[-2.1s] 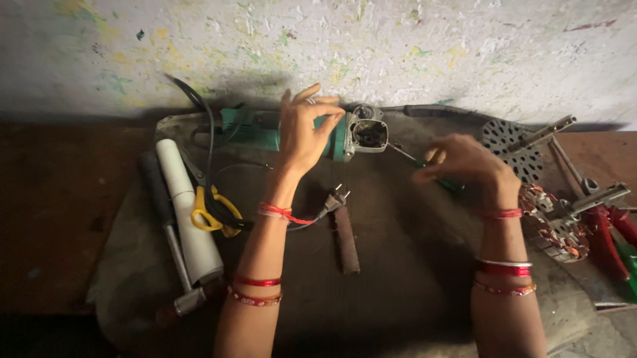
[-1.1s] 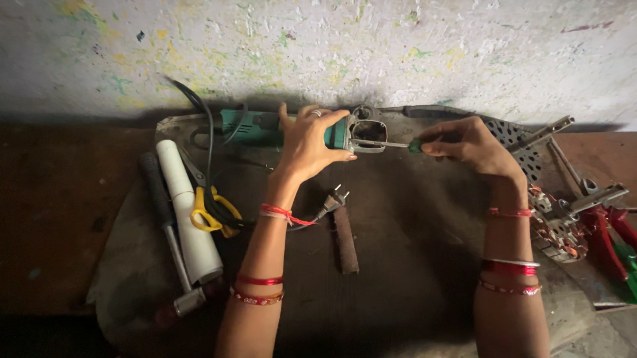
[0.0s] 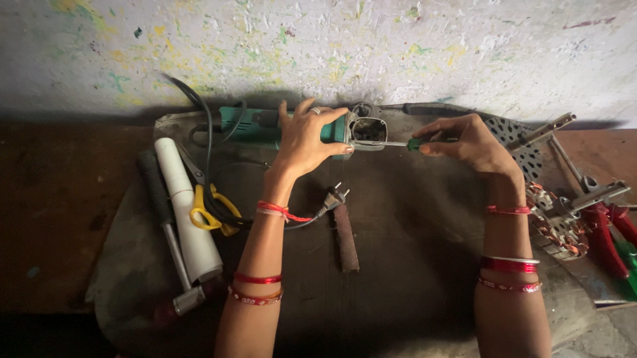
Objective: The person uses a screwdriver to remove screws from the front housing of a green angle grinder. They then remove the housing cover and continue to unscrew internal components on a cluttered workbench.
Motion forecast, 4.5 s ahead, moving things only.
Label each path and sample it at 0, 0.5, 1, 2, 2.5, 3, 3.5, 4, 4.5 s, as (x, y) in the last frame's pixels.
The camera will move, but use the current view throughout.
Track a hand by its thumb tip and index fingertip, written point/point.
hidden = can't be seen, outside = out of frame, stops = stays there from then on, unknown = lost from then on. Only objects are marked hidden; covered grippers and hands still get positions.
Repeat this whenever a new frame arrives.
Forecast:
left hand: (350, 152)/(345, 111) (350, 151)/(345, 111) (349, 150)/(344, 111) (351, 156)/(345, 111) (350, 158)/(347, 110) (348, 157)/(344, 110) (374, 147)/(372, 135) stops
right hand: (421, 152)/(416, 135) (422, 149)/(417, 133) (418, 144)/(427, 148) (409, 150)/(421, 161) (420, 141)/(419, 141) (416, 140)/(422, 134) (409, 136)/(404, 123) (420, 129)/(422, 130) (429, 138)/(435, 157)

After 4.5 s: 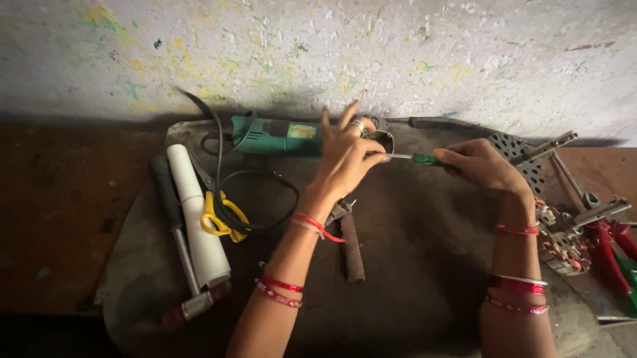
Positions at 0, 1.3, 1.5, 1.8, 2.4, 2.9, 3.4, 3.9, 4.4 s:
left hand: (387, 161)/(382, 151) (357, 169)/(349, 124) stops
right hand: (437, 153)/(442, 172) (438, 160)/(440, 173) (439, 158)/(439, 154) (436, 166)/(437, 156) (431, 163)/(431, 157) (418, 178)/(423, 177) (419, 164)/(423, 147) (417, 161)/(411, 148) (413, 164)/(418, 156)

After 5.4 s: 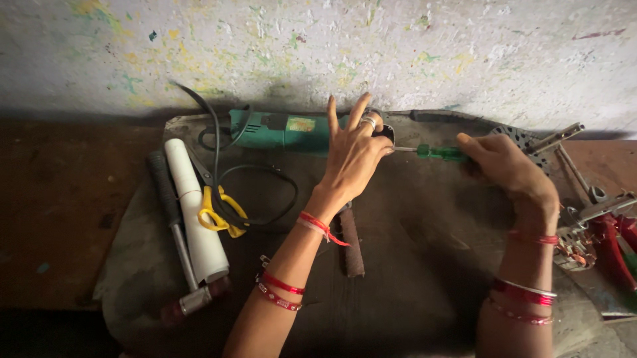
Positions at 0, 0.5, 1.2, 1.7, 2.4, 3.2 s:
left hand: (391, 151)/(388, 151) (387, 151)/(383, 146) (386, 152)/(380, 145) (357, 161)/(357, 117) stops
right hand: (457, 140)/(463, 160) (455, 157)/(450, 142) (447, 147)/(444, 152) (438, 150)/(439, 164) (446, 145)/(441, 158) (444, 145)/(438, 156)

